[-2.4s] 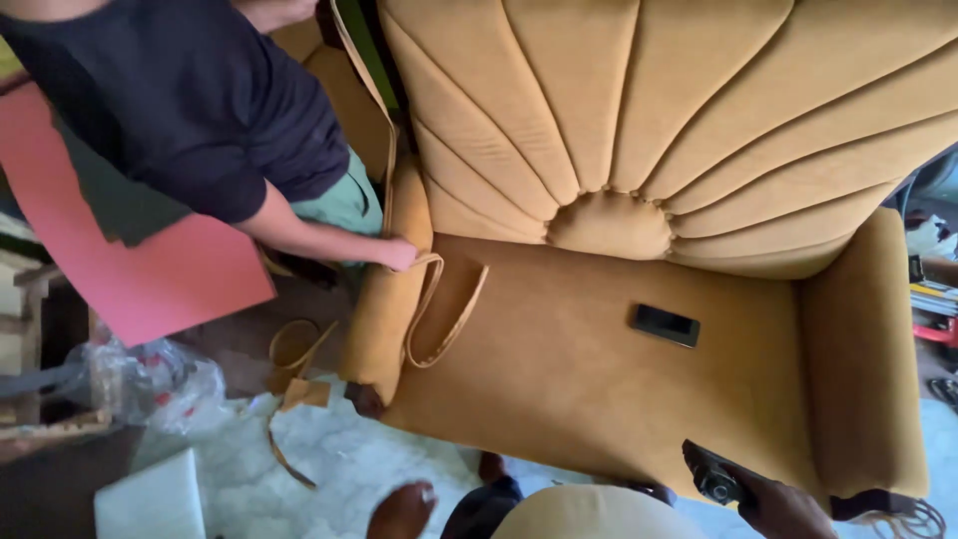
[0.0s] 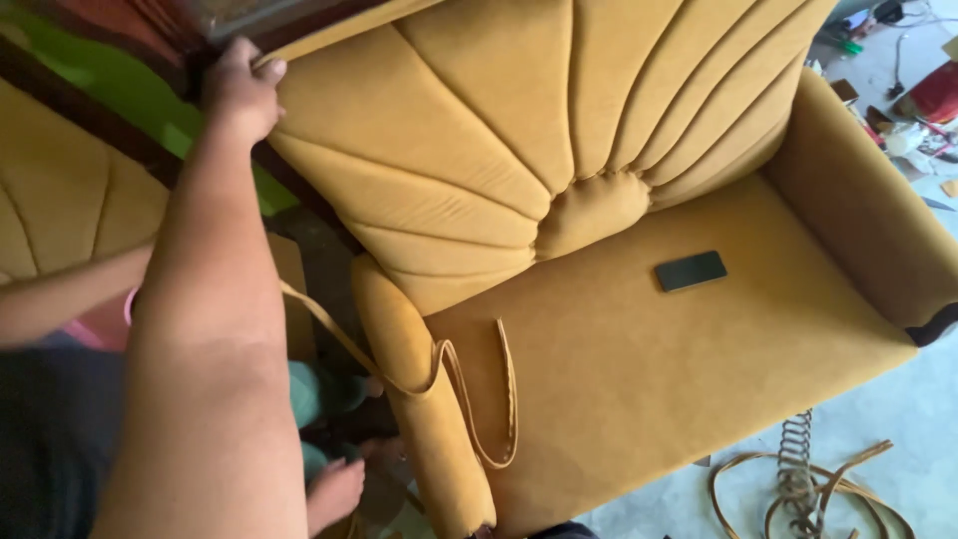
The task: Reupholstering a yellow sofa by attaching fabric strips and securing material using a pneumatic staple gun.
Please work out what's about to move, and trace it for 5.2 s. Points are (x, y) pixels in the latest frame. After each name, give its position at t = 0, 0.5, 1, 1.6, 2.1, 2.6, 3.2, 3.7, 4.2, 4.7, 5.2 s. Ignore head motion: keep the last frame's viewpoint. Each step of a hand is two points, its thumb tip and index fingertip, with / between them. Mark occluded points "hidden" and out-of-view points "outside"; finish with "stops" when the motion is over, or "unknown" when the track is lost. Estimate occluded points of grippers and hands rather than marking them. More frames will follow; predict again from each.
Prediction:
black pneumatic staple gun: hidden hidden hidden (551, 445) (493, 349) (355, 154) (327, 115) (316, 126) (313, 137) (311, 138) (322, 145)
long yellow fabric trim strip: (263, 63) (228, 93) (292, 115) (322, 135) (326, 136) (339, 139) (338, 153) (334, 151) stops
left hand: (277, 56)/(259, 60) (254, 90)/(244, 90) (243, 95)/(232, 112) (241, 104)/(233, 128) (242, 97)/(222, 123) (255, 101)/(230, 130) (254, 104)/(231, 136) (262, 104)/(230, 131) (261, 105)/(231, 132) (263, 111)/(235, 132) (257, 105)/(231, 126)

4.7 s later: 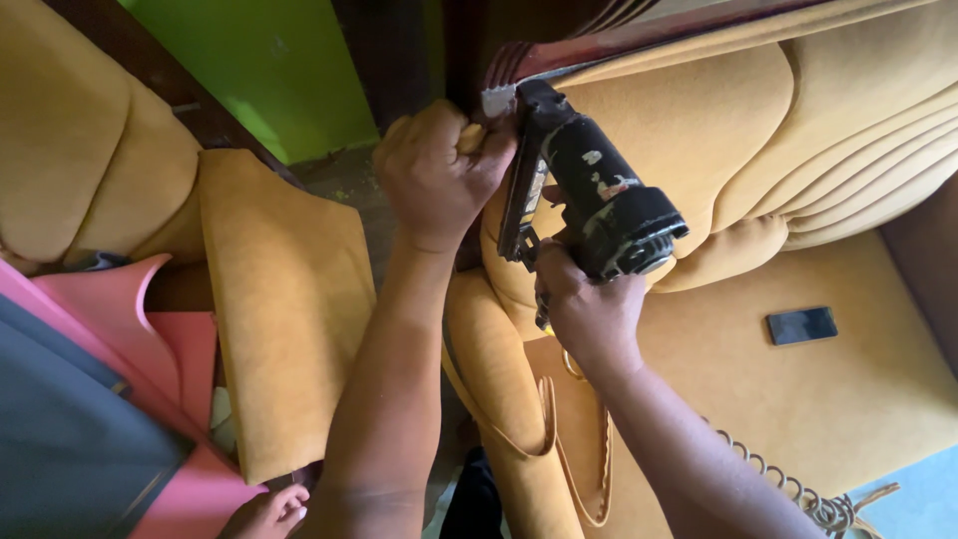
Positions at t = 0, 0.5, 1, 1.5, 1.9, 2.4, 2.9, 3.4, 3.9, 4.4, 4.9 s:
black pneumatic staple gun: (584, 180) (576, 180) (577, 176) (602, 186) (673, 331) (700, 414) (701, 418) (739, 371) (807, 263) (839, 141) (806, 136)
long yellow fabric trim strip: (473, 138) (470, 135) (469, 133) (471, 135) (472, 127) (493, 118) (501, 123) (556, 92) (546, 87) (541, 93) (529, 93)
left hand: (507, 117)/(465, 145) (510, 111)/(469, 139) (503, 109)/(468, 137) (511, 107)/(467, 141) (512, 102)/(465, 134) (488, 131)/(443, 137) (477, 152)/(458, 144) (698, 84)/(742, 30) (692, 66)/(701, 34) (685, 84)/(709, 45) (690, 86)/(705, 44)
right hand: (548, 252)/(553, 205) (539, 252)/(541, 257) (539, 244)/(549, 237) (563, 253)/(578, 202) (638, 369)/(644, 349) (674, 445)/(678, 450) (674, 449)/(679, 454) (708, 400)/(712, 403) (764, 307)/(782, 300) (801, 200)/(800, 141) (780, 186)/(768, 149)

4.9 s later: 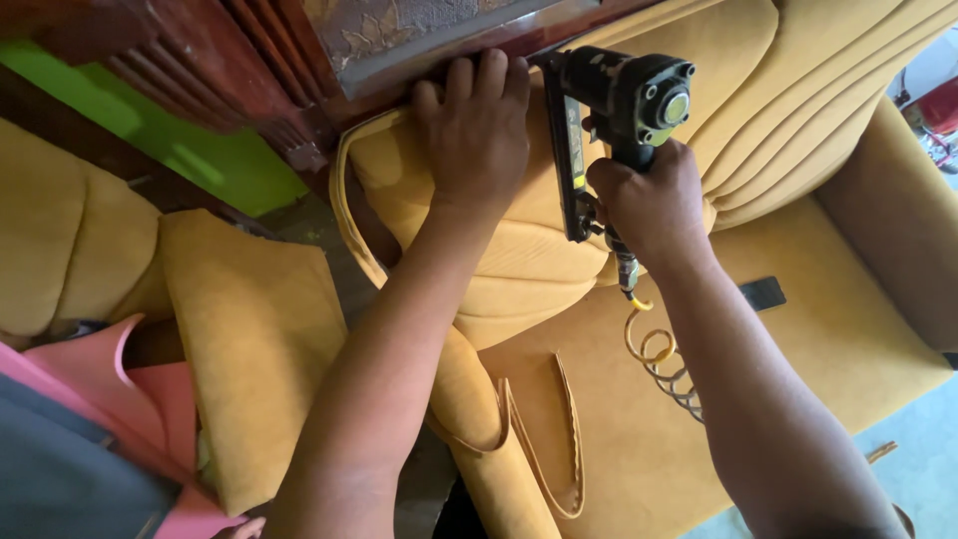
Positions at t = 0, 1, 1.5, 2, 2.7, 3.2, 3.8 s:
black pneumatic staple gun: (614, 120) (600, 115) (559, 125) (544, 138) (494, 157) (494, 152) (470, 173)
long yellow fabric trim strip: (371, 124) (370, 122) (369, 122) (353, 129) (330, 166) (331, 155) (338, 162)
left hand: (513, 95)/(513, 57) (507, 98)/(513, 55) (503, 129)/(478, 75) (477, 130)/(459, 80) (417, 129)/(412, 101) (405, 133)/(396, 92) (420, 147)/(399, 108)
right hand: (602, 168)/(592, 137) (583, 168)/(578, 148) (543, 179)/(545, 172) (530, 187)/(520, 163) (480, 209)/(473, 174) (478, 205)/(479, 193) (450, 222)/(447, 212)

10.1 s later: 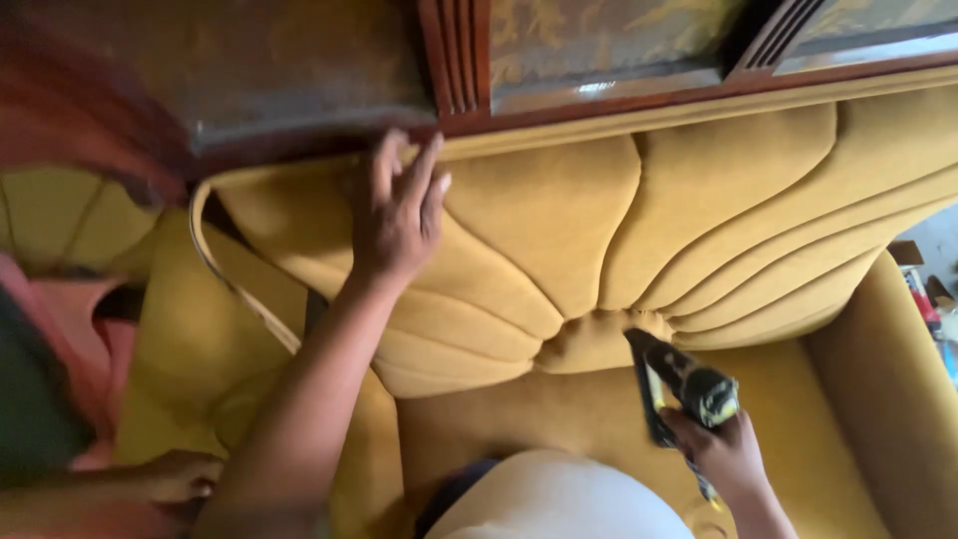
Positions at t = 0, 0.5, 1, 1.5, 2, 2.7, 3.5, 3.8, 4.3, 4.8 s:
black pneumatic staple gun: (683, 386) (655, 323) (609, 289) (552, 242) (508, 215) (502, 206) (496, 217) (473, 207) (466, 208) (469, 218)
long yellow fabric trim strip: (337, 162) (320, 161) (314, 167) (321, 172) (317, 169) (315, 173) (298, 169) stops
left hand: (452, 176)/(441, 140) (452, 154)/(444, 141) (443, 149)/(450, 127) (441, 154)/(444, 147) (442, 171)/(445, 143) (431, 164)/(437, 155) (404, 159)/(408, 142) (400, 162)/(405, 147) (400, 171)/(404, 154) (407, 171)/(409, 149)
right hand: (671, 413)/(680, 425) (660, 364)/(629, 323) (589, 337)/(585, 306) (517, 292)/(531, 266) (479, 251)/(490, 217) (476, 240)/(486, 229) (470, 259)/(478, 229) (449, 251)/(456, 225) (442, 252)/(454, 218) (443, 258)/(453, 228)

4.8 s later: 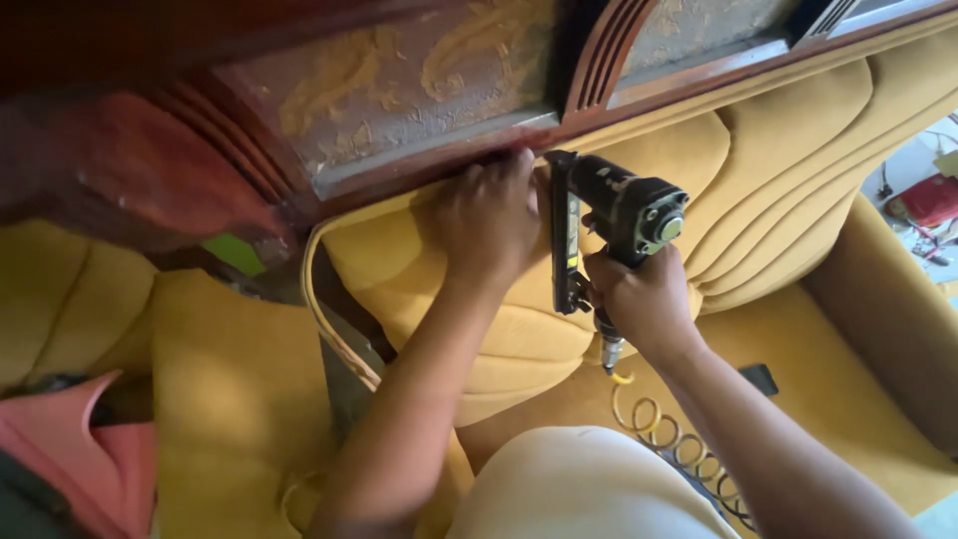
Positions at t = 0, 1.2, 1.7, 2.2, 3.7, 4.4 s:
black pneumatic staple gun: (617, 217) (762, 326) (773, 316) (771, 301) (684, 177) (708, 327)
long yellow fabric trim strip: (404, 199) (402, 199) (466, 184) (481, 181) (460, 181) hidden
left hand: (528, 180)/(527, 156) (521, 158)/(514, 159) (620, 136)/(608, 132) (622, 136)/(607, 143) (594, 148)/(598, 138) (603, 135)/(609, 130)
right hand: (596, 262)/(594, 230) (725, 362)/(728, 323) (746, 352)/(750, 323) (746, 336)/(742, 303) (667, 209)/(664, 217) (699, 264)/(691, 249)

